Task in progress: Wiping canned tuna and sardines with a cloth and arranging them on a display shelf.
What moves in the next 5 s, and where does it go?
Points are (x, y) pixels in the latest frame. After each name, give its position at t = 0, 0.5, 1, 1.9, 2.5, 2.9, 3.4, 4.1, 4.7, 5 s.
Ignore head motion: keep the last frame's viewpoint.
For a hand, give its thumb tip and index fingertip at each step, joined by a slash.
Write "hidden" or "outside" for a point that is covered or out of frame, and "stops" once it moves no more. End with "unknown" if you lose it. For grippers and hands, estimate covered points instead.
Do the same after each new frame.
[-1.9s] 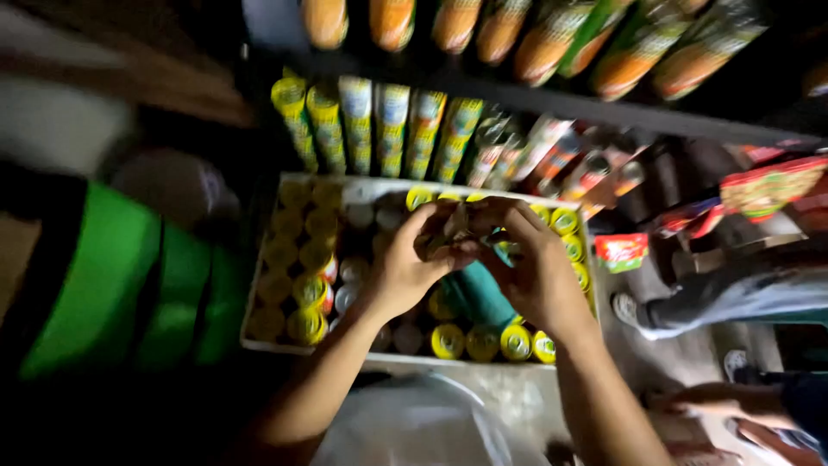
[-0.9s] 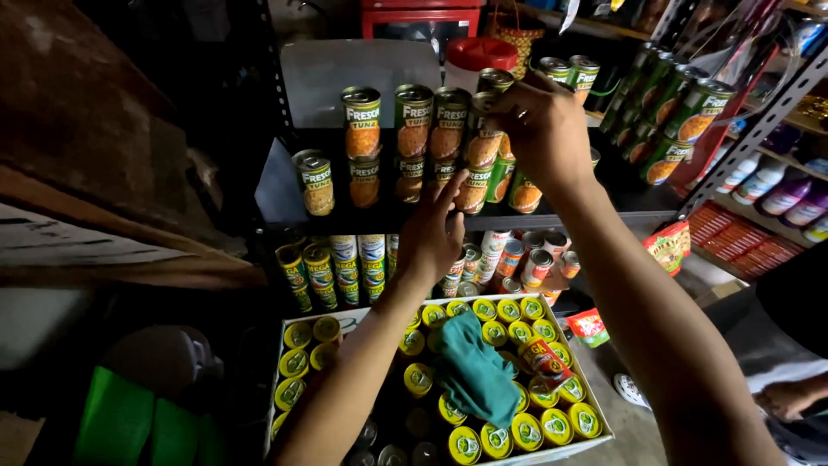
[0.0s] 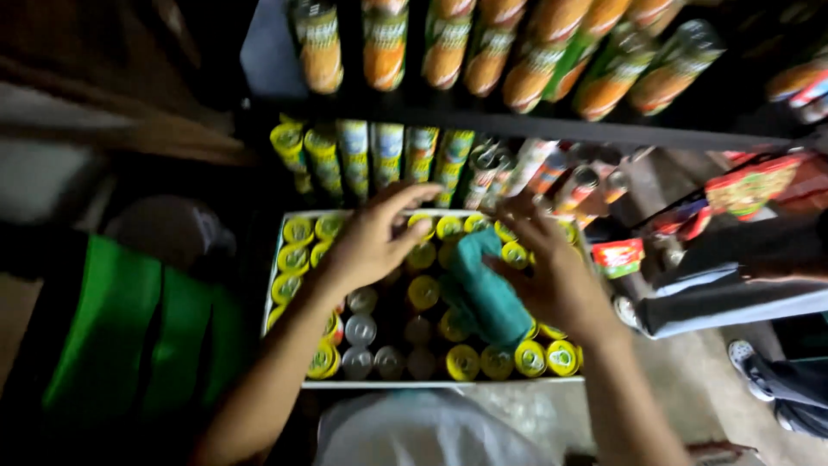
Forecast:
teal cloth: (486, 290) (449, 265) (446, 273) (468, 296) (406, 321) (374, 321) (378, 303) (359, 317) (412, 304) (421, 347)
green Fresca tuna can: (362, 300) (362, 294) (362, 289) (407, 300) hidden hidden hidden hidden (393, 301) (369, 276)
left hand: (429, 225)/(438, 190) (381, 327)/(379, 278) (373, 294)/(367, 259) (374, 270)/(408, 271) (386, 283)/(398, 260) (371, 273)/(386, 286) (370, 286)/(372, 266) (359, 283)/(382, 264) (376, 287)/(392, 272) (338, 265)/(379, 254)
right hand: (490, 264)/(489, 213) (451, 304)/(457, 260) (452, 299)/(454, 263) (479, 292)/(492, 259) (419, 340)/(421, 295) (395, 350)/(399, 297) (400, 324)/(408, 275) (376, 354)/(389, 294) (425, 322)/(437, 289) (428, 363)/(439, 329)

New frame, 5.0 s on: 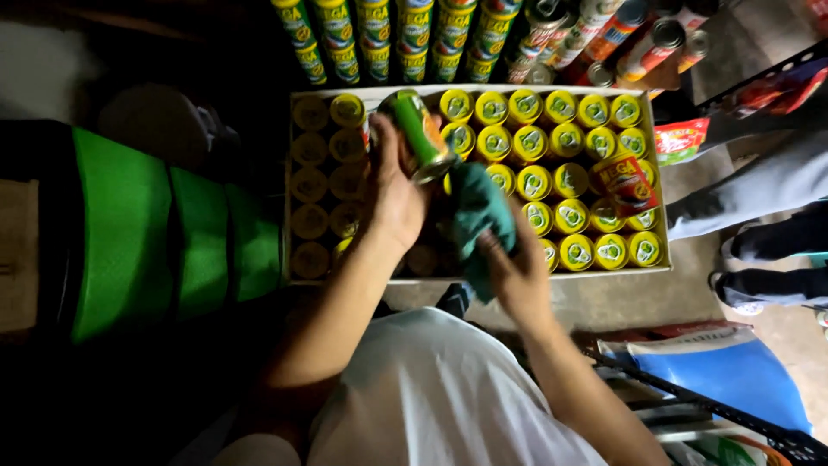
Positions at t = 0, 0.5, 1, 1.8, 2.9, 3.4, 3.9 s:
teal cloth: (481, 220) (485, 200) (483, 202) (493, 193) (543, 157) (570, 156) (570, 156)
green Fresca tuna can: (418, 135) (437, 147) (439, 148) (451, 170) (446, 170) (497, 179) (516, 173)
left hand: (375, 122)/(424, 109) (440, 160)/(442, 141) (439, 168)/(440, 153) (434, 190)/(466, 136) (471, 196)/(430, 140) (463, 165)/(475, 146) (492, 176)/(498, 141)
right hand: (481, 237)/(492, 201) (489, 224)/(499, 179) (477, 229)/(484, 186) (484, 223)/(496, 164) (518, 207)/(548, 155) (520, 207)/(526, 181) (515, 204)/(540, 163)

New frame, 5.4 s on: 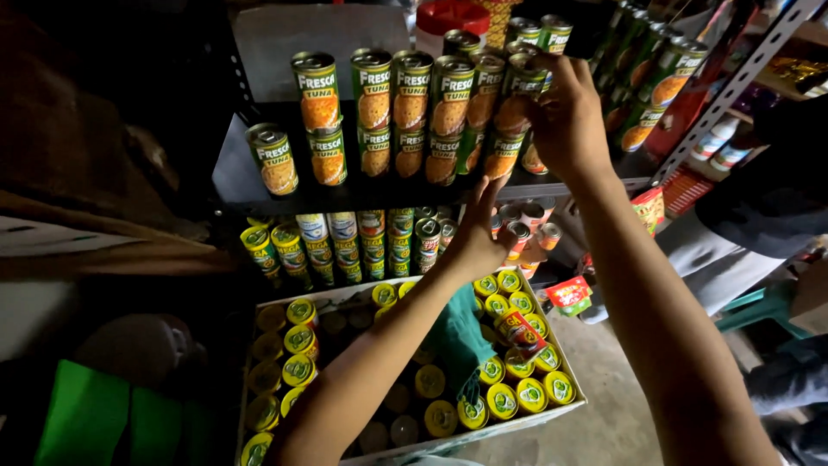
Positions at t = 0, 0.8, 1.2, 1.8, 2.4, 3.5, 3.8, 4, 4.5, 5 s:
teal cloth: (459, 337) (459, 337) (459, 337) (459, 337) (455, 326) (440, 341) (409, 338) (411, 350) (413, 348) (406, 349)
green Fresca tuna can with purple patch: hidden hidden hidden (357, 416) hidden (404, 362) (404, 342) (404, 330) hidden hidden
left hand: (513, 235)/(501, 173) (512, 231)/(501, 180) (510, 232)/(498, 180) (419, 331)/(412, 285) (388, 422)/(386, 422) (384, 349)/(393, 341) (396, 364)/(418, 349) (389, 350)/(405, 334) (424, 355)/(430, 341) (389, 352)/(398, 333)
right hand: (521, 107)/(533, 62) (518, 116)/(529, 64) (510, 124)/(535, 68) (525, 193)/(539, 161) (449, 359)/(446, 322) (450, 346)/(454, 316) (408, 365)/(411, 330) (418, 372)/(429, 330) (413, 392)/(404, 359) (409, 382)/(408, 338)

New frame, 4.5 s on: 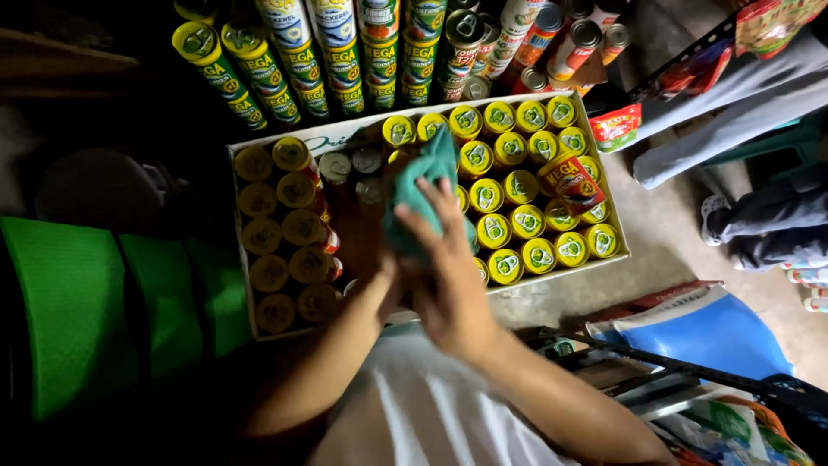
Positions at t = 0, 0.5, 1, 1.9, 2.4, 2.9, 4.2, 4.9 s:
teal cloth: (422, 194) (415, 188) (434, 189) (440, 243) (453, 225) (476, 201) (487, 140) (487, 140)
green Fresca tuna can with purple patch: hidden hidden hidden (382, 183) (378, 189) (425, 200) (505, 146) outside
left hand: (422, 193)/(430, 175) (375, 185)/(386, 160) (390, 188)/(418, 175) (361, 189)/(378, 168) (364, 200)/(373, 175) (435, 221)/(423, 168) (503, 186)/(489, 141) outside
right hand: (415, 248)/(405, 206) (411, 235)/(412, 176) (445, 229)/(454, 176) (436, 266)/(432, 216) (442, 249)/(435, 203) (462, 239)/(476, 181) (545, 203)/(547, 159) outside

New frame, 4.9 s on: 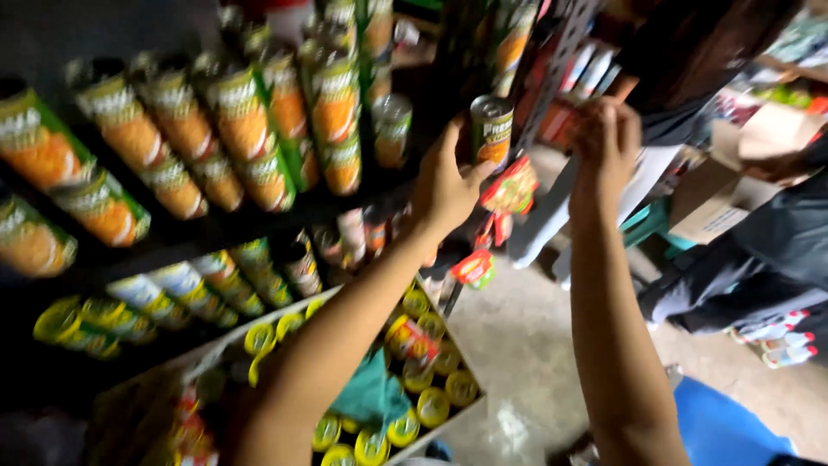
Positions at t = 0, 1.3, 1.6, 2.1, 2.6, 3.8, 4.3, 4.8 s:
teal cloth: (369, 391) (369, 391) (369, 391) (369, 391) (369, 391) (369, 391) (296, 405) (311, 373)
green Fresca tuna can with purple patch: (490, 132) (515, 109) (515, 106) (510, 103) hidden hidden hidden hidden
green Fresca tuna can with purple patch: hidden hidden hidden hidden hidden outside outside (263, 439)
left hand: (492, 164)/(464, 114) (511, 136)/(492, 99) (512, 131)/(492, 96) (505, 136)/(477, 91) (276, 366)/(279, 349) outside/(242, 465) outside/(175, 462) (217, 434)/(251, 405)
right hand: (613, 110)/(601, 105) (560, 107)/(523, 122) (564, 107)/(529, 120) (564, 112)/(543, 110) (395, 303)/(398, 296) (305, 444)/(288, 391) (287, 459)/(262, 395) (277, 411)/(284, 361)

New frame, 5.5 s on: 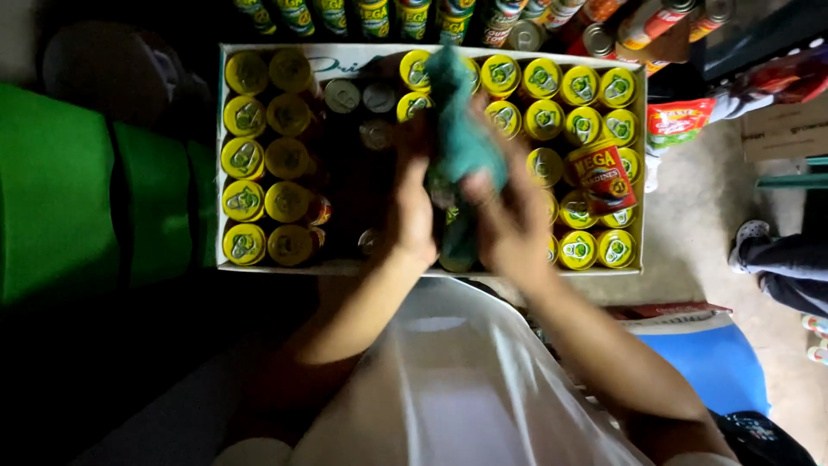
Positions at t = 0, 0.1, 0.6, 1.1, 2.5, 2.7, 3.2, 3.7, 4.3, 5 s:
teal cloth: (461, 142) (509, 92) (533, 95) (504, 133) (523, 180) (507, 197) (535, 207) (502, 195) (570, 152) (558, 120)
green Fresca tuna can with purple patch: (444, 175) (469, 167) (480, 145) (470, 123) (459, 129) (462, 120) (447, 118) (459, 174) (460, 156) (527, 176)
left hand: (402, 131)/(444, 111) (431, 137)/(474, 122) (445, 116)/(495, 113) (446, 85)/(500, 78) (445, 128)/(471, 116) (446, 122)/(472, 106) (466, 145)/(451, 76) (449, 188)/(484, 135) (475, 195)/(453, 120) (524, 206)/(530, 167)
right hand: (466, 175)/(477, 116) (522, 108)/(532, 60) (551, 121)/(563, 69) (507, 164)/(532, 115) (507, 193)/(535, 159) (492, 216)/(506, 175) (522, 211)/(539, 181) (506, 233)/(500, 187) (555, 197)/(574, 163) (563, 215)/(568, 184)

